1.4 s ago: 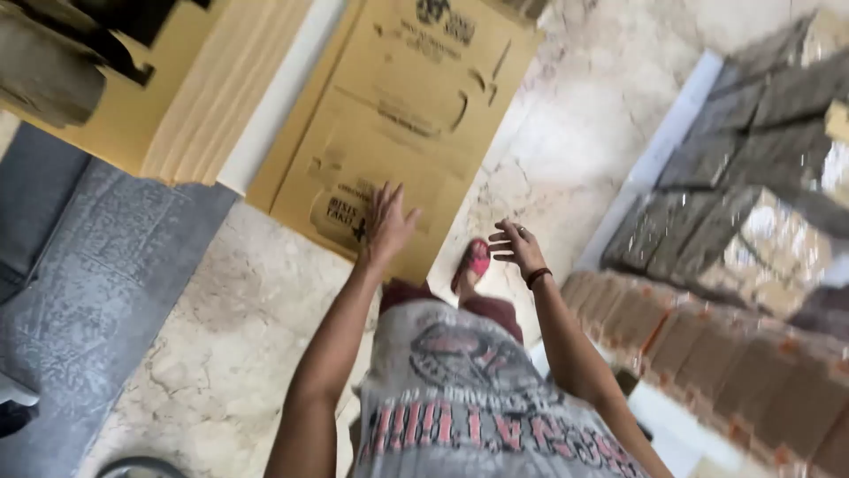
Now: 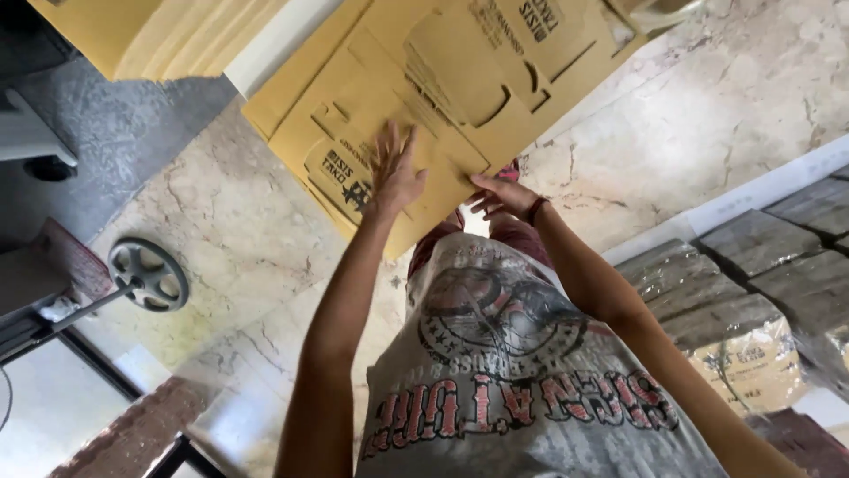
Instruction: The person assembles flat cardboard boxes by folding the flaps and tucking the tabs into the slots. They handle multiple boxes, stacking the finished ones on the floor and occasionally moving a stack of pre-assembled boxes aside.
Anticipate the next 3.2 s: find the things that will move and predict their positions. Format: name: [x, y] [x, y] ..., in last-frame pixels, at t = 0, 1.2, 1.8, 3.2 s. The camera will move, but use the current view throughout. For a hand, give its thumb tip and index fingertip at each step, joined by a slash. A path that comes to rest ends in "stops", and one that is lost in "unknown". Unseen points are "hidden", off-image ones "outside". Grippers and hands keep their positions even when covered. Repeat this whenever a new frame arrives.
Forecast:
cardboard offcut frame with cut-out holes: [458, 93] [428, 104] [428, 110] [424, 74]
bunch of flat printed box blanks: [391, 146] [388, 144] [395, 138] [375, 133]
left hand: [426, 168]/[414, 123] [399, 191]/[422, 141] [393, 182]/[428, 152] [352, 215]/[323, 242]
right hand: [469, 175]/[470, 189] [410, 211]/[419, 200] [385, 203]/[396, 193] outside

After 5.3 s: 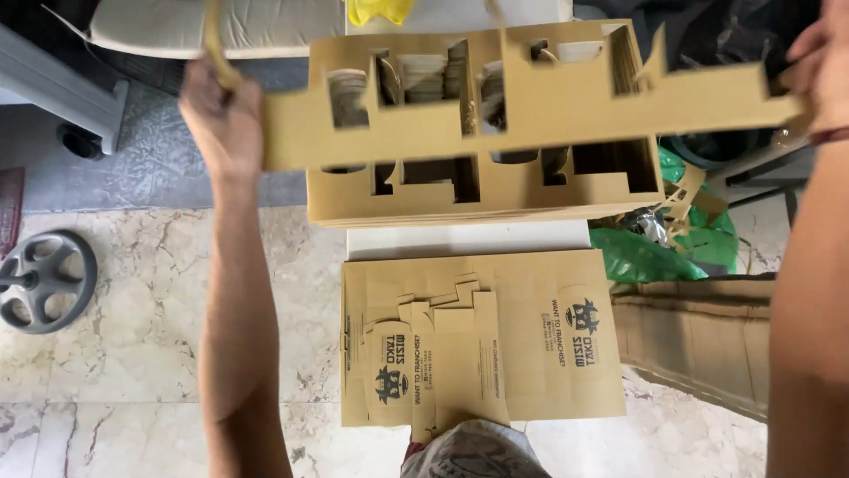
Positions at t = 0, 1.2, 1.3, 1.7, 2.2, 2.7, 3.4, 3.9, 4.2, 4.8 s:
cardboard offcut frame with cut-out holes: [511, 113] [464, 119] [465, 129] [440, 83] stops
bunch of flat printed box blanks: [438, 365] [438, 365] [438, 365] [438, 365] [438, 365] [446, 358] [454, 358] [462, 390] [465, 400] [474, 388]
left hand: [249, 86]/[235, 57] [351, 239]/[343, 157] [354, 242]/[324, 174] [490, 460]/[491, 448] outside/[498, 475] [405, 347]/[395, 308] [424, 326]/[424, 292] [436, 345]/[442, 316] [431, 349]/[436, 324] [424, 347]/[433, 327]

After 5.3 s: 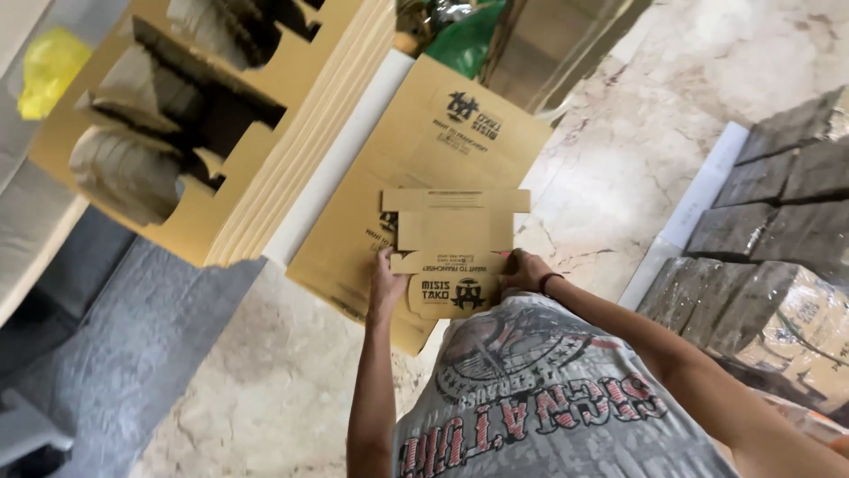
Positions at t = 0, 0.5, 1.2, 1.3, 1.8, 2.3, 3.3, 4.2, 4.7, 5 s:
bunch of flat printed box blanks: [454, 250] [454, 226] [538, 39] outside outside outside outside stops
left hand: [409, 274]/[394, 252] [409, 270]/[405, 255] [466, 118]/[459, 83] [483, 33]/outside outside outside outside [506, 310]/[513, 303] [509, 348]/[513, 347] [505, 328]/[514, 319]
right hand: [496, 285]/[508, 265] [524, 242]/[521, 231] [625, 58]/[623, 69] [661, 1]/[661, 11] outside outside [648, 152]/[659, 148] outside outside outside

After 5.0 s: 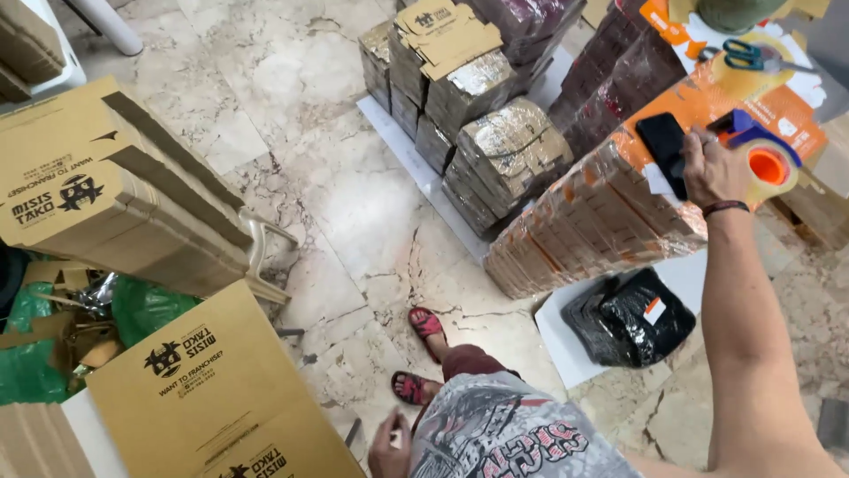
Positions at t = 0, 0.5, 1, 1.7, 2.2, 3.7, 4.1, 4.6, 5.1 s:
printed die-cut cardboard sheet: [219, 405] [219, 405] [219, 405] [219, 405] [222, 446] [202, 434] [229, 431] [227, 440] [229, 431]
left hand: [400, 419]/[395, 406] [277, 331]/[244, 313] [250, 301]/[217, 294] [237, 281]/[234, 285] [244, 287]/[249, 288] [287, 362]/[302, 352] [335, 445]/[340, 434] outside outside
right hand: [693, 134]/[692, 142] [534, 368]/[536, 351] [601, 452]/[603, 462] [492, 273]/[493, 275] [453, 262]/[464, 262] [189, 320]/[215, 304] [222, 311]/[234, 297] [222, 303]/[227, 285] [220, 299]/[231, 279]

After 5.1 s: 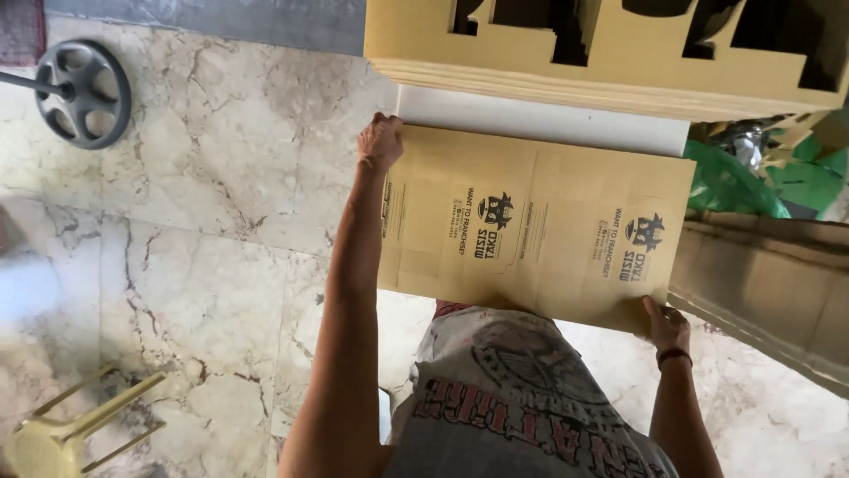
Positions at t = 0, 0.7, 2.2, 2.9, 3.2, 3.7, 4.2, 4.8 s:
printed die-cut cardboard sheet: [531, 226] [536, 225] [522, 222] [505, 224] [515, 221] [533, 224] [537, 226] [538, 229]
left hand: [392, 137]/[402, 126] [402, 138]/[399, 128] [411, 202]/[400, 200] [368, 256]/[388, 243] [351, 291]/[375, 299] [445, 287]/[454, 279] [474, 285]/[474, 279] [467, 274]/[465, 269]
right hand: [644, 297]/[653, 309] [643, 296]/[648, 308] [639, 291]/[654, 311] [649, 296]/[658, 315] [635, 295]/[648, 307] [646, 296]/[656, 297] [680, 326]/[673, 332] [656, 299]/[655, 296]

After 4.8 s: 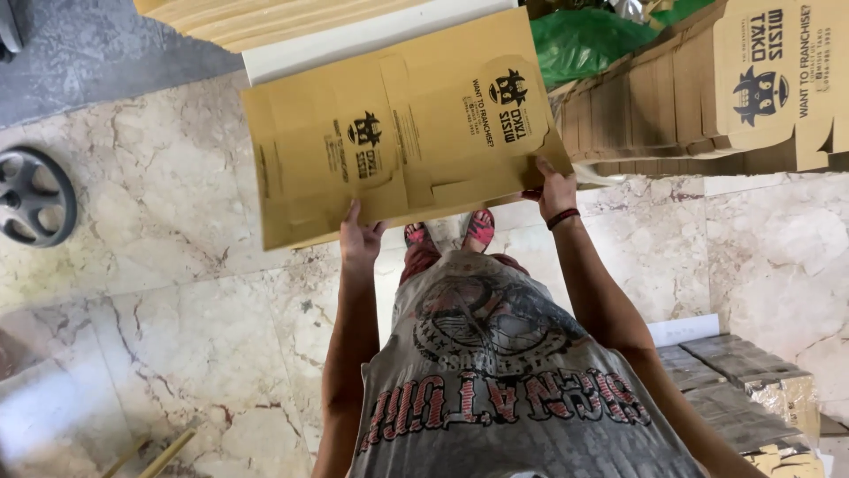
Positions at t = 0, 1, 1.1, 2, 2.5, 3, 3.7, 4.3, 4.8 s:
printed die-cut cardboard sheet: [405, 130] [400, 171] [397, 168] [407, 174] [410, 178] [408, 172] [418, 183] [415, 178] [432, 173]
left hand: [353, 195]/[358, 195] [462, 197]/[443, 168] [508, 189]/[473, 136] [500, 192]/[510, 139] [492, 191]/[511, 136] [460, 205]/[486, 172] [431, 216]/[476, 198] [454, 210]/[484, 191] [493, 214]/[516, 159]
right hand: [539, 154]/[545, 156] [521, 198]/[536, 205] [514, 196]/[535, 204] [519, 86]/[515, 98] [495, 84]/[516, 98] [575, 217]/[580, 228] [435, 250]/[438, 256] [479, 223]/[470, 223] [484, 219]/[476, 235]

